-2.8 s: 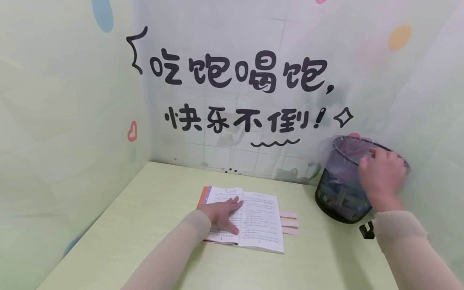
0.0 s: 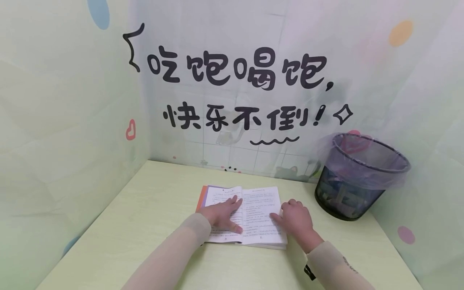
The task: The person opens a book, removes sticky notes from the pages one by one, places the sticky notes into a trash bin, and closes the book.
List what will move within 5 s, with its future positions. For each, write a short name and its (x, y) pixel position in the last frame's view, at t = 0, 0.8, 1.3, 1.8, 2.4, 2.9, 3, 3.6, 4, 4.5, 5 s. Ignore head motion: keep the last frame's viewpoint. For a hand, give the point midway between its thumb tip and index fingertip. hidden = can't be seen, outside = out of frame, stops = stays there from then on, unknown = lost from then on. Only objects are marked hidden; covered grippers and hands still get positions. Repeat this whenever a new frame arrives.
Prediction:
right hand: (273, 215) (271, 211) (260, 198) (246, 211) (229, 226) (227, 228) (226, 227) (226, 228) (227, 228) (261, 216) (267, 219)

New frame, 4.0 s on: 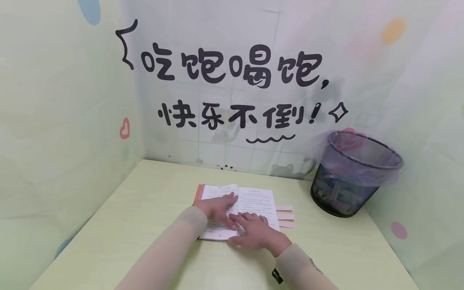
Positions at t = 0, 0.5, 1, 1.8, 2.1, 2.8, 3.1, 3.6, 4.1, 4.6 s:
left hand: (232, 211) (232, 212) (232, 212) (231, 211) (229, 209) (207, 206) (204, 205) (197, 202) (228, 210) (233, 212)
right hand: (223, 227) (257, 215) (263, 217) (264, 205) (263, 197) (244, 208) (230, 213) (222, 221) stops

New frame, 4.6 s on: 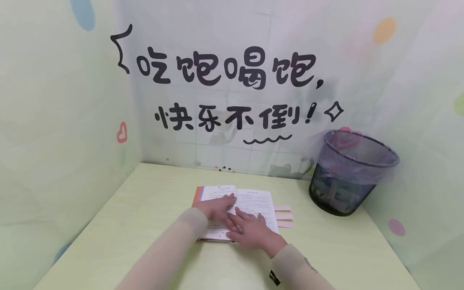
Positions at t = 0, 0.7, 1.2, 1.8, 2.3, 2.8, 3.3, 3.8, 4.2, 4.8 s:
right hand: (221, 223) (262, 220) (262, 219) (263, 218) (262, 217) (261, 218) (260, 218) (254, 204) (251, 202) (233, 207)

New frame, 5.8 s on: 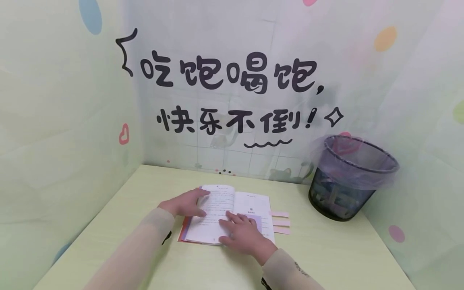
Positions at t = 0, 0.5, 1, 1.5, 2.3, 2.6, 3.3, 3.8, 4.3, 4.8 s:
purple square sticky note: (254, 222) (254, 222) (254, 222) (254, 222) (245, 224) (245, 224) (248, 224) (276, 194) (331, 149) (352, 156)
left hand: (202, 204) (225, 215) stops
right hand: (213, 229) (214, 229) (215, 229) (246, 216) (243, 220) (242, 225) (251, 230) (277, 199) (333, 156) (363, 156)

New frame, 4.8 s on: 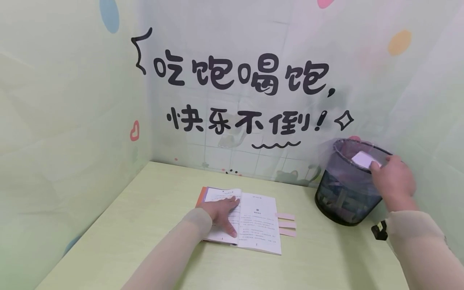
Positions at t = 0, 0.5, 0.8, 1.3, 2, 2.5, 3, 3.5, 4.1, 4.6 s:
pink sticky note strip: (286, 216) (286, 216) (286, 216) (286, 216) (282, 215) (283, 214) (293, 197) (333, 155) hidden hidden
right hand: (374, 160) (341, 162) (318, 174) (287, 205) (278, 216) (284, 216) (293, 202) (333, 162) (371, 157) (314, 179)

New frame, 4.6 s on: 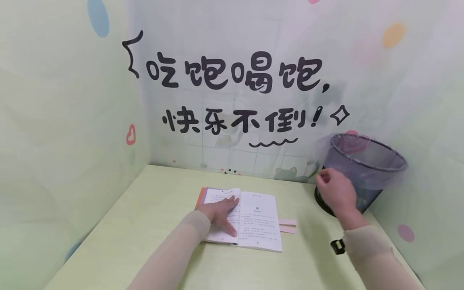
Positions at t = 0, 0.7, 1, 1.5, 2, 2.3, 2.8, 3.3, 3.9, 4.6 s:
right hand: (311, 176) (270, 216) (265, 218) (266, 218) (265, 219) (266, 219) (265, 211) (261, 198) (245, 215) (225, 218)

